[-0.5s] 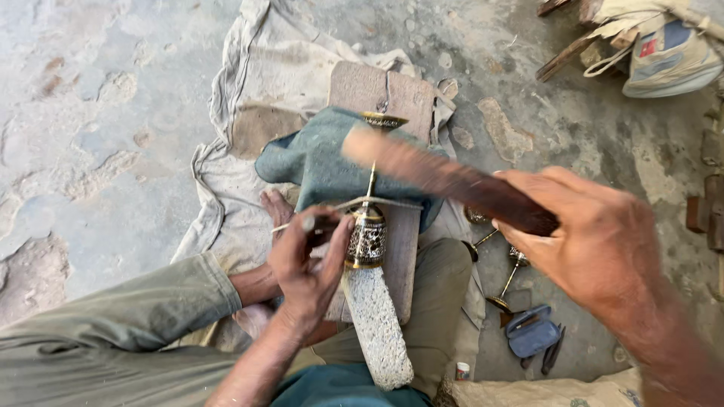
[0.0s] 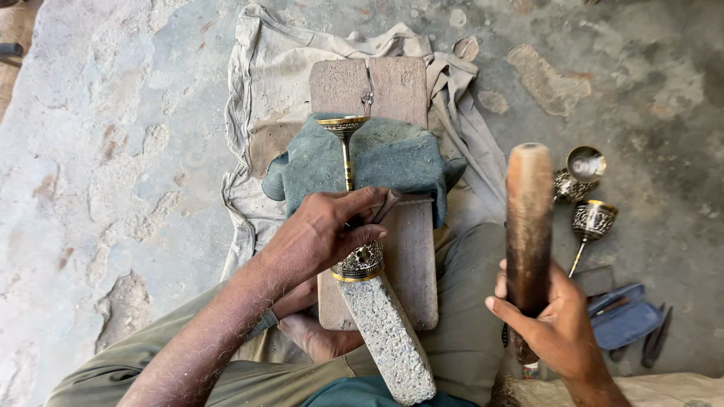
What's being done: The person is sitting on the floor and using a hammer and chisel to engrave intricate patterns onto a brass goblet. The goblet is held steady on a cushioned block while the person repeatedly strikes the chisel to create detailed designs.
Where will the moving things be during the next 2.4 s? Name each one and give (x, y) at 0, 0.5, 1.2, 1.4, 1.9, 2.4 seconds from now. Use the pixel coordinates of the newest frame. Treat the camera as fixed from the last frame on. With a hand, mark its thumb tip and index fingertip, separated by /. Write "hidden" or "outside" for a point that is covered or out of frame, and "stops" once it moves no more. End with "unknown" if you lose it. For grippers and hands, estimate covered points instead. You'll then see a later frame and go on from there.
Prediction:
wooden mallet stick: (528, 243) (506, 230) (519, 241) (519, 245) (467, 273) (501, 264)
small metal chisel: (379, 213) (400, 220) (405, 224) (406, 227) (405, 233) (406, 238)
left hand: (383, 236)/(384, 200) (394, 238)/(405, 207) (397, 241)/(414, 210) (398, 243)/(413, 216) (397, 251)/(416, 224) (397, 253)/(419, 231)
right hand: (493, 302)/(506, 267) (506, 279)/(513, 253) (499, 286)/(511, 257) (492, 287)/(509, 256) (488, 299)/(502, 278) (484, 304)/(502, 275)

